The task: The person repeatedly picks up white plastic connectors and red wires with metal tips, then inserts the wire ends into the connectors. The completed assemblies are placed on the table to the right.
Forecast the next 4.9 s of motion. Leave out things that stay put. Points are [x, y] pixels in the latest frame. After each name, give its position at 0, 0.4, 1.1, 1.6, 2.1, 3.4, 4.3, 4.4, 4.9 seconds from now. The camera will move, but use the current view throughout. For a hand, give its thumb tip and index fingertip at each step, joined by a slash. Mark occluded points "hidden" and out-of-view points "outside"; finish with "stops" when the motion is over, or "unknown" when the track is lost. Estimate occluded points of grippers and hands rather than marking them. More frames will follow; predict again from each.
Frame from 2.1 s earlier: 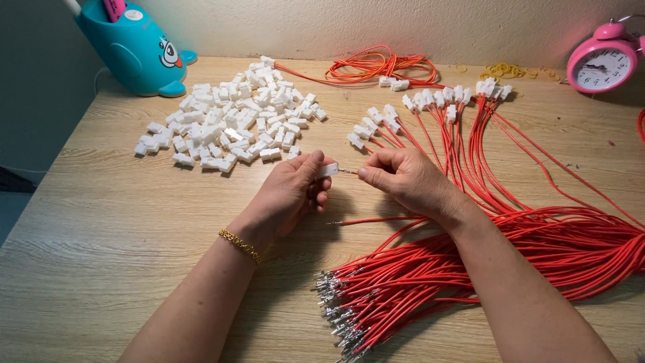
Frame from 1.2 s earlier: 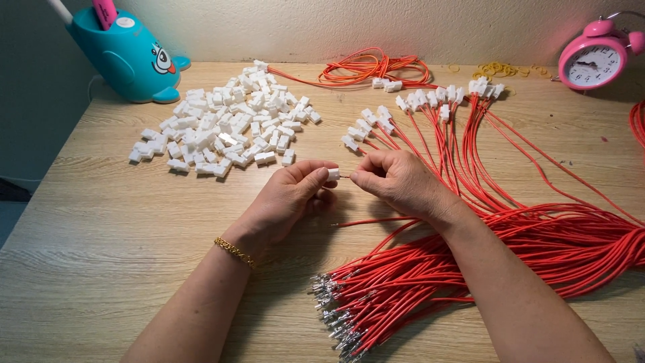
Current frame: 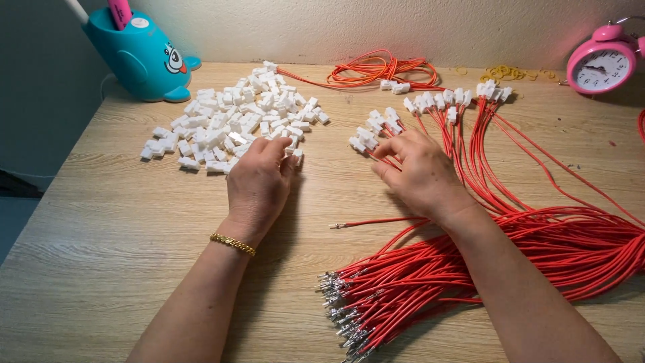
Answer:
white plastic connector: [296, 155] [307, 160] [327, 167] [332, 172] [342, 174] [336, 174] [331, 164] [331, 164] [337, 171]
red wire with metal tip: [373, 221] [353, 230] [362, 170] [359, 176] [358, 177] [348, 175] stops
left hand: [293, 156]/[289, 142] [304, 162]/[301, 155] [319, 158]/[329, 161] [325, 162]/[335, 165] [337, 172]/[344, 166] [333, 167]/[340, 163] [325, 159]/[333, 154] [324, 158]/[331, 154] [333, 167]/[341, 161]
right hand: [372, 165]/[377, 155] [359, 233]/[375, 231] [371, 171]/[370, 180] [370, 173]/[368, 185] [368, 174]/[369, 185] [354, 168]/[355, 174] [357, 163]/[360, 171] [358, 163]/[361, 171] [355, 170]/[361, 176]

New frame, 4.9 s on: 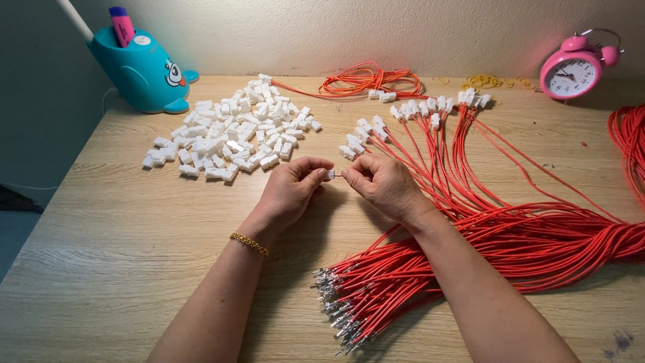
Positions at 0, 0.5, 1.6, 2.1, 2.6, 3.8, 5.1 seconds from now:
white plastic connector: [329, 174] [329, 171] [355, 148] [333, 163] [333, 163] [333, 163] hidden
red wire with metal tip: [340, 175] [339, 173] [369, 153] [358, 182] [358, 182] [358, 182] hidden
white plastic connector: hidden hidden hidden hidden hidden [303, 148] [314, 160]
red wire with metal tip: hidden hidden hidden hidden hidden [365, 167] [343, 160]
left hand: [325, 171]/[332, 165] [328, 173]/[331, 162] [306, 158]/[308, 143] [284, 167]/[283, 150] [282, 163]/[283, 162] [302, 153]/[298, 134] [313, 171]/[318, 152]
right hand: [345, 173]/[350, 179] [347, 174]/[353, 180] [368, 154]/[367, 149] [353, 248]/[357, 246] [378, 250]/[370, 234] [372, 175]/[367, 176] [348, 159]/[348, 158]

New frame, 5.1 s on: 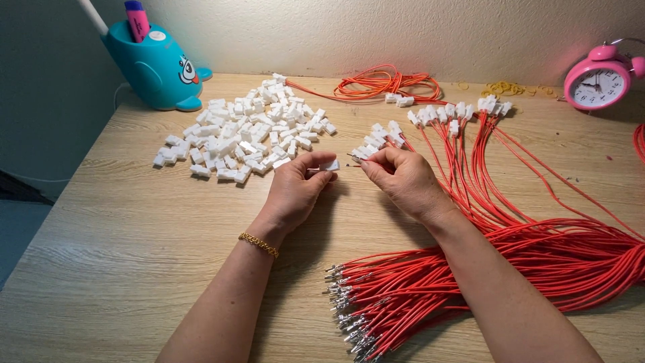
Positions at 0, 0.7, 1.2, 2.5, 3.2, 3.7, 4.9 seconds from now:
white plastic connector: [329, 165] [338, 171] [339, 170] [365, 151] hidden hidden hidden
red wire with metal tip: [359, 166] [354, 174] [354, 173] [380, 159] hidden hidden hidden
red wire with metal tip: [365, 160] [370, 169] [370, 167] hidden [375, 150] [359, 169] [357, 165]
left hand: [327, 176]/[333, 156] [337, 176]/[345, 161] [340, 176]/[347, 163] [306, 140]/[309, 141] [335, 155]/[330, 140] [318, 150]/[321, 144] [322, 162]/[328, 146]
right hand: [364, 165]/[364, 164] [363, 174]/[360, 170] [363, 173]/[362, 170] [373, 157]/[369, 155] [374, 156]/[379, 153] [357, 174]/[358, 168] [363, 167]/[361, 159]

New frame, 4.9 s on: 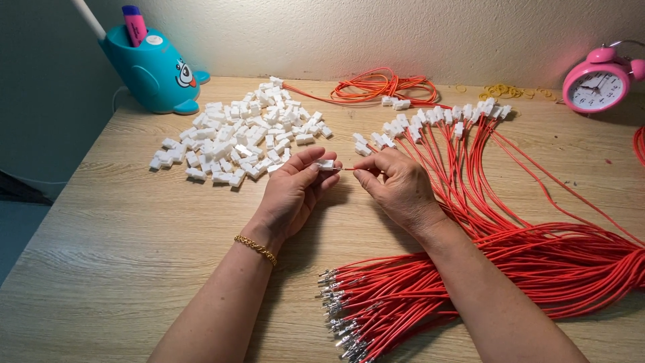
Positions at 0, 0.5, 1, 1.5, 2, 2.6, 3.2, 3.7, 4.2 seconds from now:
white plastic connector: [326, 164] [329, 168] [333, 170] [351, 153] [351, 159] stops
red wire with metal tip: [350, 169] [349, 171] [348, 174] [368, 157] [370, 167] stops
white plastic connector: hidden hidden hidden hidden hidden [332, 140] [328, 178] [330, 182] [331, 182]
red wire with metal tip: hidden hidden hidden hidden hidden [358, 267] [363, 179] stops
left hand: [316, 166]/[322, 150] [320, 168]/[327, 151] [325, 170]/[334, 154] [326, 165]/[328, 140] [326, 128]/[330, 127] [335, 147]/[337, 143] [327, 187]/[332, 172] [330, 191]/[336, 175] [331, 191]/[337, 177]
right hand: [356, 171]/[354, 164] [356, 173]/[355, 168] [351, 175]/[352, 173] [371, 162]/[368, 157] [354, 185]/[346, 183] [375, 267]/[372, 266] [373, 183]/[371, 179] stops

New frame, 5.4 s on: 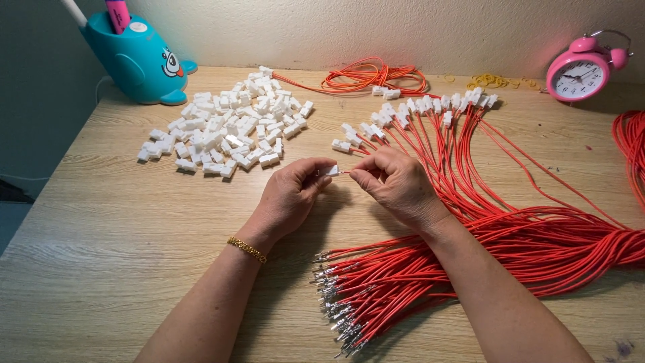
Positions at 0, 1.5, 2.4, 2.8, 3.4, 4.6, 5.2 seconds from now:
white plastic connector: [330, 171] [331, 172] [331, 172] [332, 173] [341, 161] stops
red wire with metal tip: [346, 172] [345, 175] [346, 174] [345, 175] [365, 161] [357, 166] [357, 166]
white plastic connector: hidden hidden hidden hidden hidden [315, 159] [330, 180]
left hand: [326, 175]/[333, 162] [330, 178]/[335, 166] [334, 178]/[338, 165] [333, 179]/[340, 166] [297, 162]/[302, 144] [316, 163]/[314, 152] [334, 170]/[339, 164]
right hand: [353, 171]/[354, 168] [350, 176]/[352, 173] [353, 173]/[354, 170] [353, 173]/[353, 171] [376, 161]/[374, 153] [364, 174]/[361, 178] [355, 178]/[355, 180]

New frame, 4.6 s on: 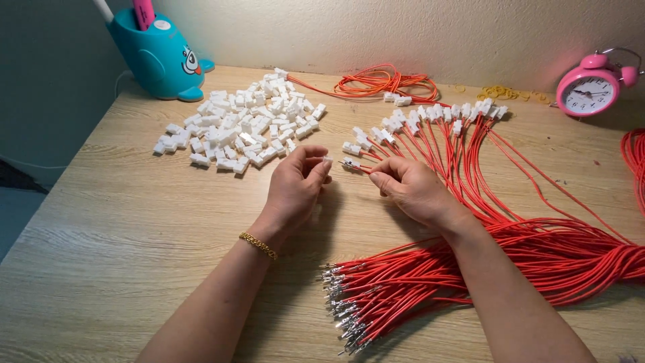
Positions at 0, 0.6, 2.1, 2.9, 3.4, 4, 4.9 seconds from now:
white plastic connector: [326, 159] [341, 181] [334, 181] [334, 170] [336, 166] [340, 166] [349, 172]
pair of red wires with metal tips: [365, 170] [357, 176] [362, 175] [369, 167] [374, 159] [371, 163] [368, 165]
left hand: [328, 163]/[326, 153] [345, 171]/[350, 166] [343, 190]/[346, 163] [330, 170]/[335, 152] [328, 157]/[336, 161] [332, 156]/[341, 159] [345, 168]/[353, 161]
right hand: [374, 177]/[371, 180] [365, 180]/[365, 182] [365, 182]/[369, 189] [374, 175]/[375, 170] [374, 168]/[374, 157] [372, 170]/[374, 164] [374, 171]/[374, 166]

